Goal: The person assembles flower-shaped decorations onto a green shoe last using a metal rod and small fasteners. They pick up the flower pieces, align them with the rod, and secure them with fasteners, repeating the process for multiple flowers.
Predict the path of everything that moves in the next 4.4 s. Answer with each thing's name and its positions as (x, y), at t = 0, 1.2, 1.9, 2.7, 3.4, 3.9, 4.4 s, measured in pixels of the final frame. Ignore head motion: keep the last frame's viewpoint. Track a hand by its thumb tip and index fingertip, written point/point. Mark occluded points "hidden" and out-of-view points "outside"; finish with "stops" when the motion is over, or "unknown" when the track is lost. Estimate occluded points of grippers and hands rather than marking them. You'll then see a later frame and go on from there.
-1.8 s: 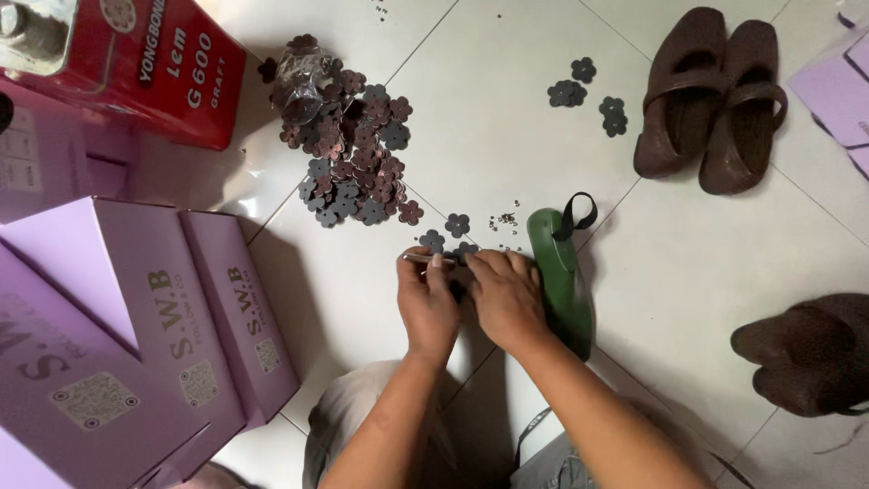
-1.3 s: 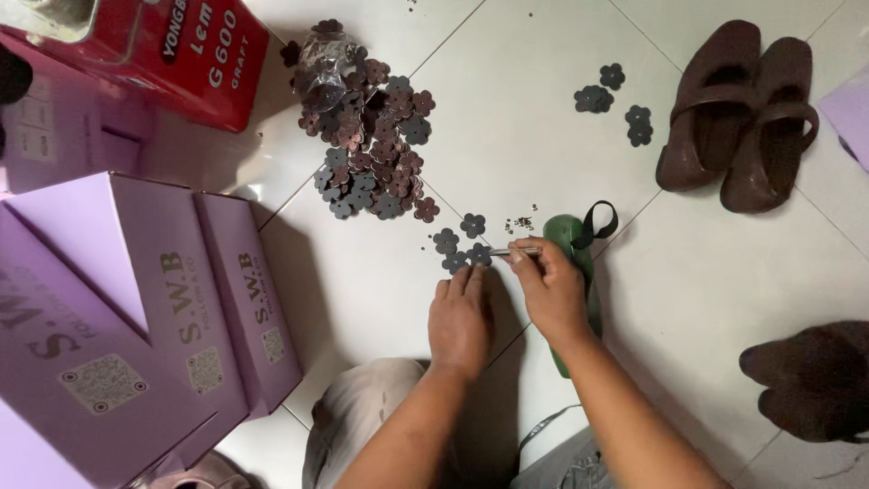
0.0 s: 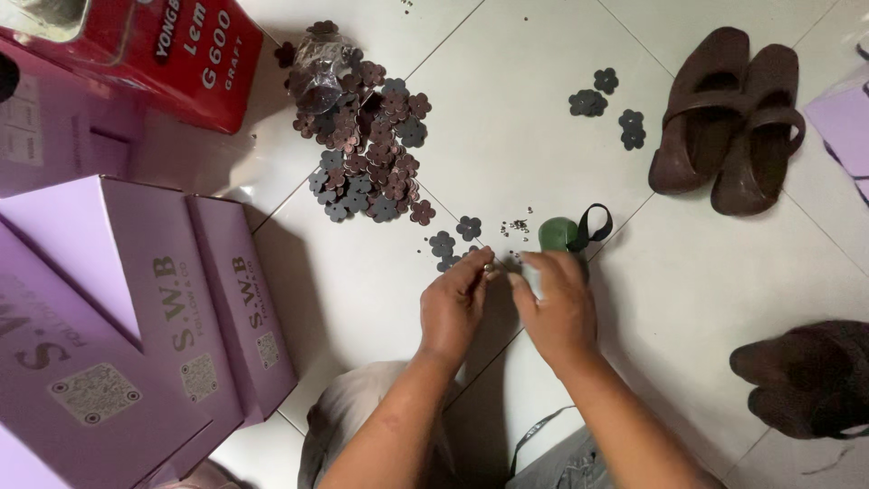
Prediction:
green shoe last: (565, 258) (586, 296) stops
metal rod: (489, 269) (392, 245) (382, 253) (383, 251) (386, 250) (430, 246) (423, 250)
dark flower cutout: (468, 228) (468, 228) (531, 147) (580, 133) stops
dark flower cutout: (474, 253) (474, 253) (521, 170) (552, 150) stops
dark flower cutout: (448, 264) (448, 264) (448, 264) (464, 256) (562, 126) stops
dark flower cutout: hidden (466, 293) (466, 293) (466, 293) (475, 266) (482, 248) (470, 258)
left hand: (483, 275)/(488, 253) (402, 245)/(409, 244) (381, 248)/(398, 252) (384, 247)/(399, 252) (387, 244)/(401, 250) (437, 247)/(432, 241) (429, 248)/(428, 249)
right hand: (520, 279)/(533, 257) (564, 291)/(607, 264) (522, 162)/(529, 143) (456, 267)/(467, 247) (464, 312)/(456, 296) (480, 288)/(469, 261) (481, 293)/(479, 269)

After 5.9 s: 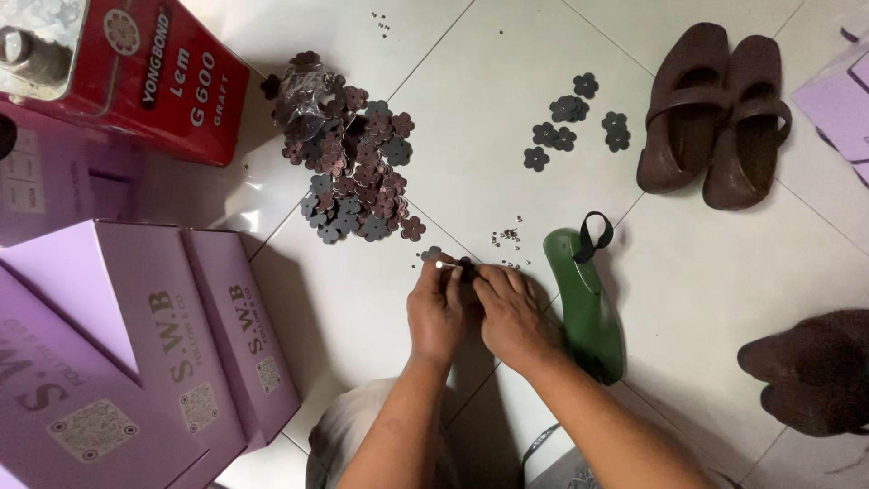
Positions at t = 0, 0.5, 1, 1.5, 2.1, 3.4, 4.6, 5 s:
green shoe last: (584, 303) (584, 303) (576, 300) (511, 305) (497, 352) stops
metal rod: (448, 265) (457, 265) (469, 272) (443, 263) (368, 252) (374, 252) (444, 255) (432, 260)
dark flower cutout: (432, 255) (432, 255) (432, 255) (432, 255) (432, 255) (432, 259) (472, 255) (458, 254)
dark flower cutout: (466, 268) (468, 269) (468, 269) (466, 267) (464, 265) (591, 133) stops
left hand: (455, 269)/(453, 266) (457, 280)/(452, 255) (463, 284)/(466, 262) (450, 272)/(448, 265) (384, 257)/(377, 269) (390, 258)/(383, 271) (467, 254)/(469, 252) (456, 258)/(454, 254)
right hand: (490, 304)/(477, 281) (489, 314)/(491, 284) (542, 310)/(572, 285) (507, 338)/(525, 281) (472, 284)/(476, 257) (442, 271)/(448, 254) (507, 256)/(512, 247) (502, 254)/(506, 245)

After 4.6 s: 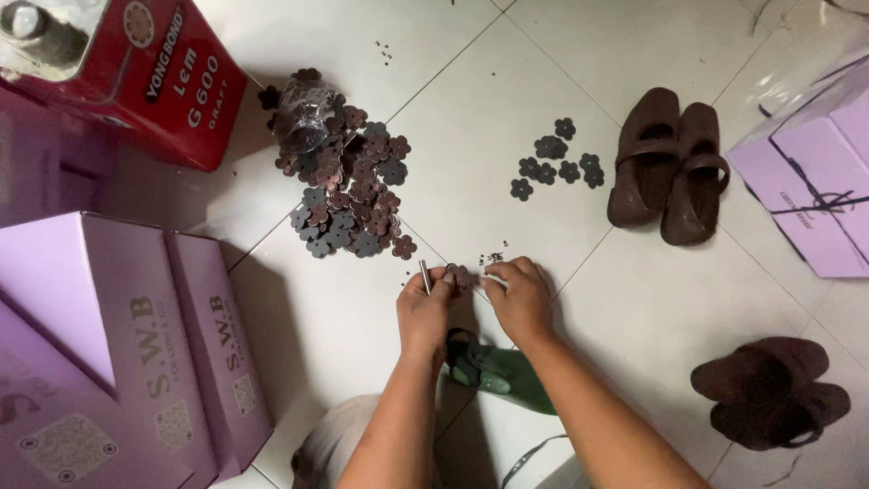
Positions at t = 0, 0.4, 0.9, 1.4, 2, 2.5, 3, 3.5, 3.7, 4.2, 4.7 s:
metal rod: (426, 277) (413, 282) (419, 283) (431, 283) (449, 283) (404, 285) (407, 287) (423, 277) (424, 284) (425, 287) (442, 293)
dark flower cutout: (459, 277) (443, 276) (447, 277) (452, 278) (469, 285) (445, 287) stops
left hand: (449, 277)/(450, 276) (437, 281)/(434, 277) (440, 281)/(439, 276) (449, 284)/(451, 280) (465, 287)/(469, 288) (416, 281)/(424, 285) (416, 288)/(419, 295) (426, 273)/(425, 281) (427, 280)/(424, 288) (431, 284)/(425, 288) (442, 303)/(446, 290)
right hand: (486, 281)/(491, 273) (481, 279)/(486, 271) (480, 271)/(482, 269) (463, 284)/(470, 278) (474, 292)/(478, 286) (459, 304)/(449, 291) (467, 316)/(455, 299) (479, 405)/(488, 347) (478, 400)/(483, 348) (473, 399)/(478, 346) (505, 405)/(496, 346)

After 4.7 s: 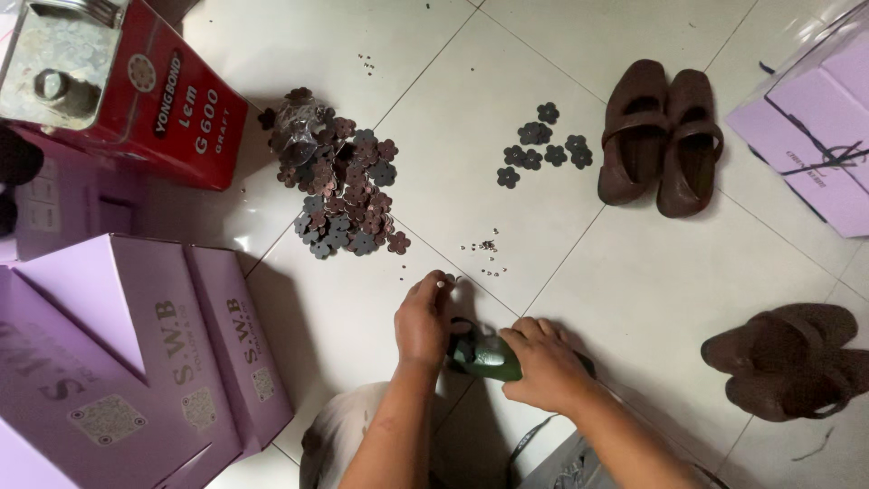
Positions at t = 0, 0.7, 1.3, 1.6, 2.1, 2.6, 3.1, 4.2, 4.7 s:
green shoe last: (508, 357) (491, 317) (477, 351) stops
metal rod: (443, 284) (418, 279) (376, 280) (384, 282) (388, 281) (385, 282) (430, 311) (434, 297) (436, 297)
dark flower cutout: (447, 283) (447, 283) (441, 277) (456, 267) (497, 168) stops
brown and grey flower cutout: (398, 242) (398, 242) (398, 242) (398, 242) (397, 243) (478, 297) (445, 301) (449, 291) (452, 292)
left hand: (444, 294)/(446, 281) (426, 277)/(429, 276) (387, 271)/(389, 287) (395, 279)/(397, 287) (399, 279)/(400, 291) (393, 274)/(399, 282) (453, 304)/(456, 305) (451, 294)/(459, 298) (452, 296)/(461, 297)
right hand: (512, 388)/(502, 332) (490, 349)/(502, 298) (443, 294)/(446, 269) (453, 277)/(466, 258) (405, 256)/(407, 234) (484, 302)/(487, 295) (497, 289)/(495, 281) (504, 275)/(503, 261) (496, 273)/(502, 261)

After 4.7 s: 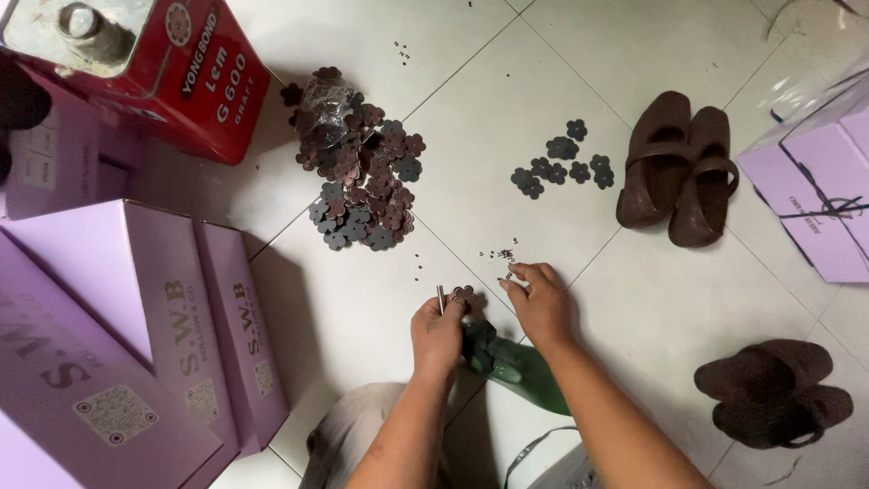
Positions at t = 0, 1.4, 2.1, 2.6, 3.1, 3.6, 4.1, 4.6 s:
metal rod: (441, 300) (454, 299) (448, 298) (426, 297) (436, 299) (408, 305) (403, 308) (400, 307)
brown and grey flower cutout: (463, 297) (472, 303) (462, 299) (448, 289) (458, 298) (426, 266) stops
left hand: (459, 301)/(467, 303) (465, 300)/(473, 314) (463, 296)/(470, 301) (451, 294)/(444, 290) (459, 304)/(451, 296) (419, 297)/(412, 295) stops
right hand: (504, 282)/(510, 270) (481, 311)/(483, 303) (475, 306)/(473, 300) (478, 305)/(468, 298) (471, 303)/(473, 287) (465, 264)/(467, 261) (414, 270)/(400, 249) (420, 279)/(421, 259)

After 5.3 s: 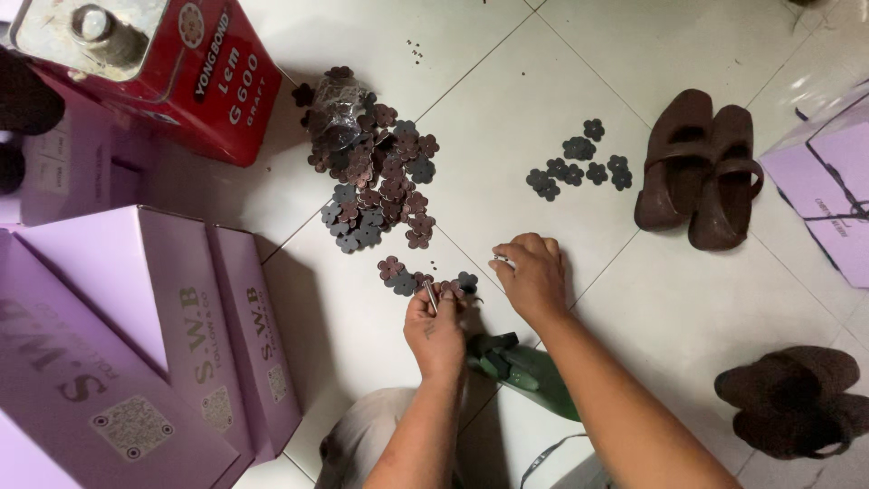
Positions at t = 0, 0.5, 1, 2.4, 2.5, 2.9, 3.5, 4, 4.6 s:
metal rod: (432, 297) (436, 297) (446, 294) (419, 305) (411, 309) (405, 311) (435, 297) (443, 298) (449, 297)
brown and grey flower cutout: (449, 292) (452, 291) (459, 291) (485, 297) stops
brown flower cutout: (422, 283) (422, 283) (422, 283) (422, 283) (422, 283) (426, 286) (450, 292) (456, 293) (464, 294)
left hand: (449, 292)/(448, 290) (452, 293)/(452, 296) (459, 296)/(462, 293) (436, 303)/(434, 303) (427, 305)/(423, 300) (419, 304)/(416, 304) (452, 292)/(452, 292) (460, 294)/(461, 290) (464, 294)/(469, 291)
right hand: (495, 264)/(498, 254) (474, 285)/(477, 281) (477, 294)/(477, 290) (493, 313)/(490, 303) (489, 306)/(487, 297) (430, 295)/(425, 277) (517, 277)/(522, 269) (503, 274)/(510, 273) (479, 300)/(482, 293)

